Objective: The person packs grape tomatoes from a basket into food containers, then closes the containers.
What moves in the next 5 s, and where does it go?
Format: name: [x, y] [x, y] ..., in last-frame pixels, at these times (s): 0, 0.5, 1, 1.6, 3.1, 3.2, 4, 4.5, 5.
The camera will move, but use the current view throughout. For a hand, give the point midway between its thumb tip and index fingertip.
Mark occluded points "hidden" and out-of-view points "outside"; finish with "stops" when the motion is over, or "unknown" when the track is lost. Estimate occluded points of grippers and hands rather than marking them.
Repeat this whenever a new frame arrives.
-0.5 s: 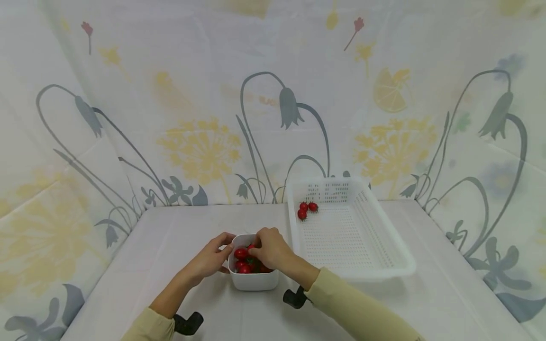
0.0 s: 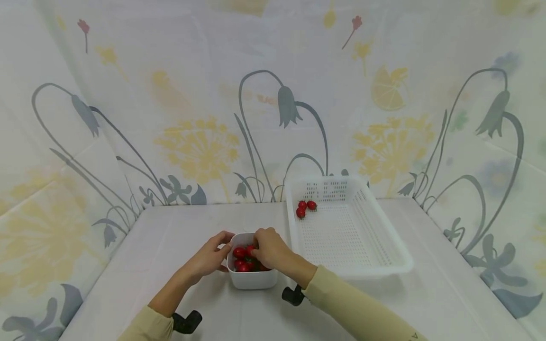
right hand: [256, 252] [257, 248] [283, 222] [302, 210] [304, 214] stops

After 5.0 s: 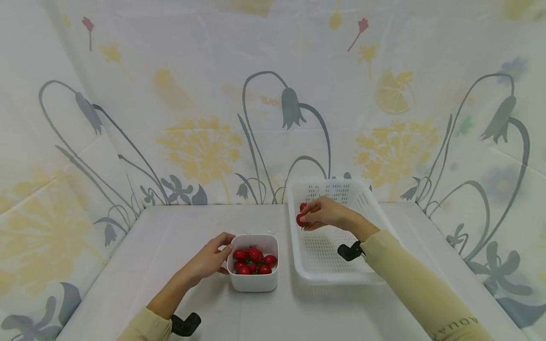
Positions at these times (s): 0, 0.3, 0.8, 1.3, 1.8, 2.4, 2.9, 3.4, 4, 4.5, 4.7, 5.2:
red grape tomato: [301, 220] [300, 221] [293, 226] [273, 241] [256, 257] [252, 266] [254, 268] stops
right hand: [303, 218] [302, 220] [295, 225] [275, 240] [254, 255] [250, 266] [252, 265] [269, 249] [296, 232] [316, 209] [320, 203] [319, 204]

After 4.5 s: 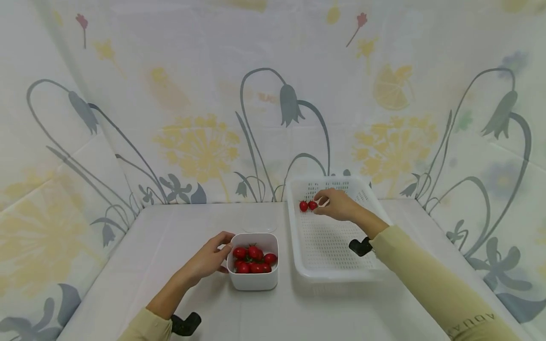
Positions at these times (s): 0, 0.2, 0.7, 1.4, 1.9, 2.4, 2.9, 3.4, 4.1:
red grape tomato: [312, 206] [312, 206] [312, 206] [310, 210] [307, 217] [306, 224] [304, 225] [303, 224] [286, 232]
right hand: [316, 206] [319, 201] [319, 202] [313, 210] [310, 218] [308, 226] [307, 225] [306, 223] [290, 232]

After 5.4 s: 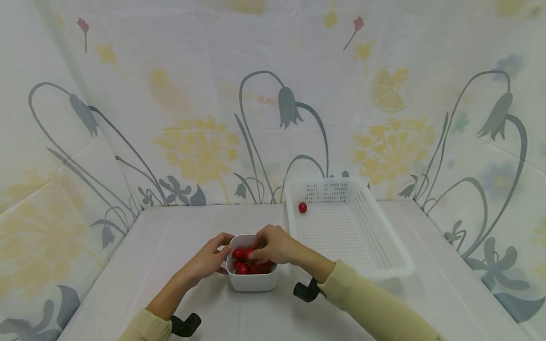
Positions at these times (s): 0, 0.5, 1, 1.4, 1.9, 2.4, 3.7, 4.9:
right hand: [253, 254] [249, 259] [250, 259] [263, 244] [283, 233] [304, 215] [308, 207] [302, 208]

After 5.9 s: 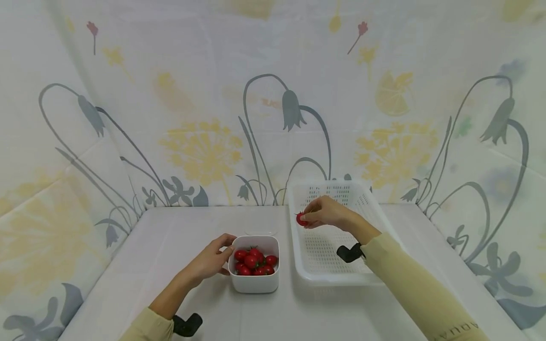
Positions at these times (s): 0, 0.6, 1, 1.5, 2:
red grape tomato: [302, 219] [289, 231] [279, 238] [273, 244] [264, 251]
right hand: [305, 218] [292, 230] [282, 238] [274, 244] [266, 249]

